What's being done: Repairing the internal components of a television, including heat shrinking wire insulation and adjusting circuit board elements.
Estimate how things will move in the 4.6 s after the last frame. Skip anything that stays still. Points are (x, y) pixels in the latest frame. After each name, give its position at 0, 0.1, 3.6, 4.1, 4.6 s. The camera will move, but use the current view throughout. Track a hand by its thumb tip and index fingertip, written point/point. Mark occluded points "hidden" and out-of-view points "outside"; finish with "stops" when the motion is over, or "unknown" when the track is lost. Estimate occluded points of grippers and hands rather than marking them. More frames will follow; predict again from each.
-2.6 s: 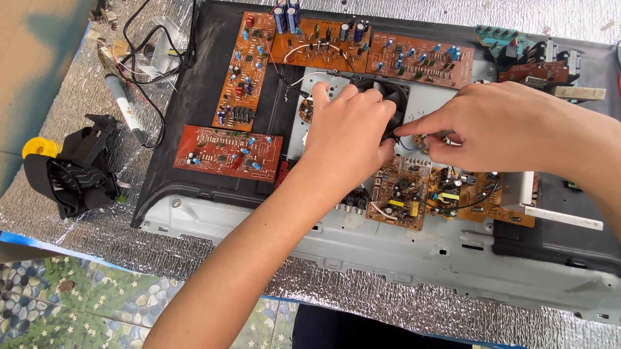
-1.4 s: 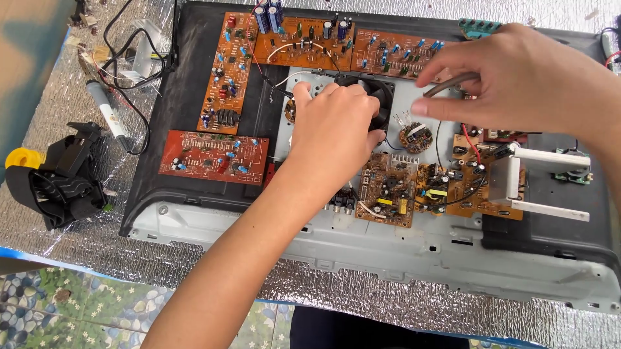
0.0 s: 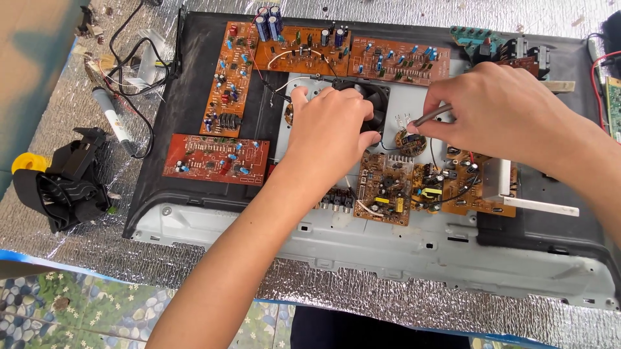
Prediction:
translucent brown glue stick: (431, 115) (432, 114) hidden hidden (614, 239)
left hand: (375, 135)/(362, 128) (375, 133)/(361, 128) (358, 137)/(372, 134) (361, 133)/(377, 133) (365, 139)/(371, 136)

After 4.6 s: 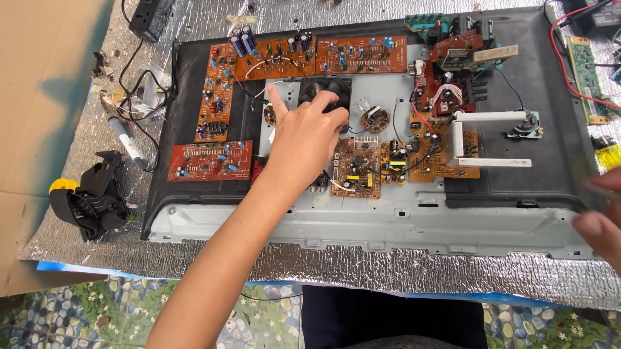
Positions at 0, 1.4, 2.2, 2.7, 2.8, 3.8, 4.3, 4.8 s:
translucent brown glue stick: (594, 192) hidden (372, 91) (603, 187) outside (567, 313) (542, 275) (499, 238)
yellow lighter: (609, 157) (609, 157) (609, 157) (609, 157) (609, 157) (609, 157) (609, 157) outside
left hand: (333, 129)/(338, 125) (335, 130)/(335, 131) (337, 129)/(337, 129) (336, 126)/(332, 128) (334, 118)/(332, 118) (589, 339)/(620, 339) (527, 288)/(528, 272) (470, 248)/(487, 236)
right hand: (576, 222)/(588, 181) (363, 114)/(374, 109) (370, 94)/(375, 90) outside outside (547, 313)/(546, 299) outside outside

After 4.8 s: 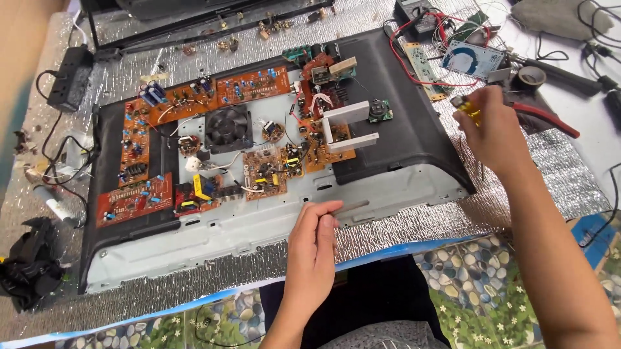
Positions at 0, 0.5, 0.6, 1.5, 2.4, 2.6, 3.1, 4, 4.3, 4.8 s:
translucent brown glue stick: (349, 206) (404, 114) (412, 102) (447, 85) (449, 90) (447, 89) (451, 91) (447, 90) (446, 90) (430, 83)
yellow lighter: (469, 109) (453, 134) (450, 127) (460, 117) (468, 121) (471, 122) (469, 124) (466, 125) (466, 125) (472, 112)
left hand: (329, 218)/(343, 207) (379, 131)/(383, 123) (384, 115)/(388, 108) (426, 92)/(424, 91) (427, 89)/(425, 92) (427, 88)/(424, 91) (430, 87)/(424, 94) (427, 85)/(425, 91) (424, 87)/(423, 92) (408, 85)/(403, 93)
right hand: (457, 116)/(476, 99) (469, 106)/(442, 145) (470, 97)/(440, 138) (469, 99)/(454, 124) (474, 107)/(463, 132) (476, 106)/(465, 133) (475, 109)/(465, 134) (472, 107)/(463, 134) (470, 109)/(461, 135) (471, 115)/(475, 98)

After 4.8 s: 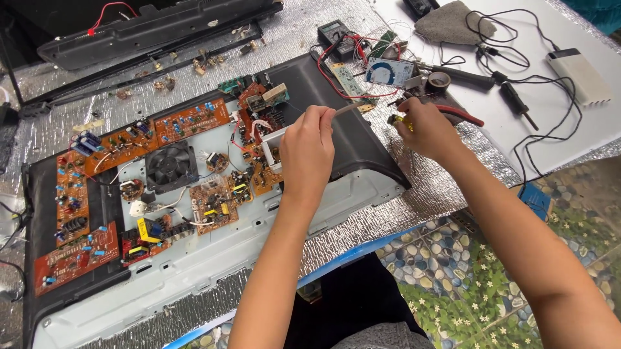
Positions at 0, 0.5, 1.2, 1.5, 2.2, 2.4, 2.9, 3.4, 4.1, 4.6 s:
translucent brown glue stick: (350, 107) (298, 118) (230, 132) (193, 147) (185, 162) (183, 162) (182, 166) (180, 171) stops
left hand: (330, 111)/(330, 118) (306, 160)/(304, 147) (156, 213)/(156, 209) (179, 205)/(166, 202) (180, 200)/(174, 204) (175, 201)/(172, 207) (177, 202)/(174, 209) (181, 201)/(180, 201) stops
right hand: (401, 125)/(402, 110) (336, 166)/(325, 144) (240, 129)/(232, 121) (200, 144)/(195, 141) (188, 169)/(195, 169) (185, 170)/(190, 170) (186, 175)/(195, 174) (186, 181)/(193, 177) (188, 179)/(195, 176) (190, 184)/(202, 178)

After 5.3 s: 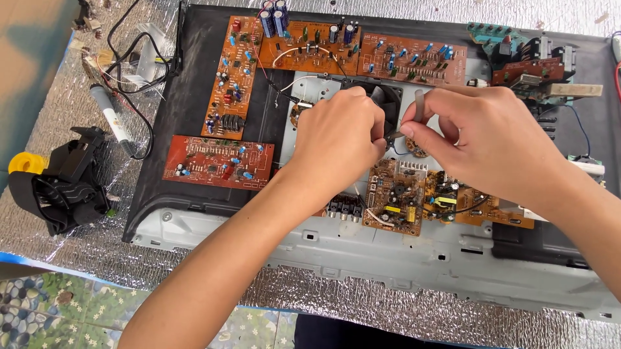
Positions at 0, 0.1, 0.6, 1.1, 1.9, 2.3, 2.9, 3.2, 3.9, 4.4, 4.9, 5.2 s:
translucent brown glue stick: (418, 112) (423, 110) (410, 116) (413, 112) (410, 112) (406, 104) (416, 103) (420, 104) (418, 101) (415, 108) (416, 102) (417, 101)
right hand: (415, 131)/(418, 129) (416, 128)/(420, 125) (411, 133)/(418, 133) (413, 127)/(417, 128) (412, 127)/(427, 133) (409, 122)/(425, 126) (411, 122)/(431, 129) (414, 122)/(428, 129) (416, 122)/(420, 123) (413, 127)/(426, 133) (413, 124)/(420, 127) (414, 122)/(422, 124)

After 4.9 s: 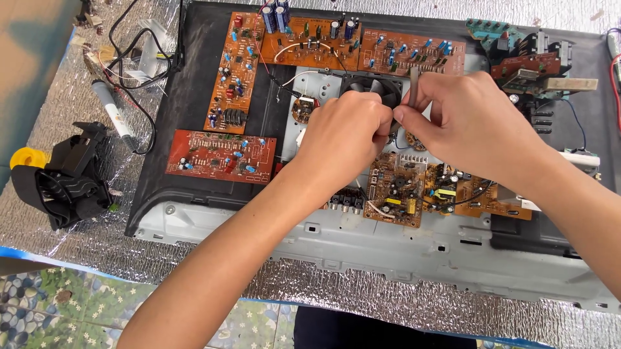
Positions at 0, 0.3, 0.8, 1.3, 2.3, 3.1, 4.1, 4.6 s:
translucent brown glue stick: (412, 95) (414, 94) (414, 95) (415, 92) (417, 96) (430, 83) (413, 98) (418, 97)
right hand: (409, 117)/(417, 120) (411, 114)/(418, 117) (412, 115)/(421, 116) (411, 110)/(418, 110) (414, 112)/(421, 111) (421, 101)/(429, 102) (413, 118)/(417, 118) (414, 115)/(419, 114)

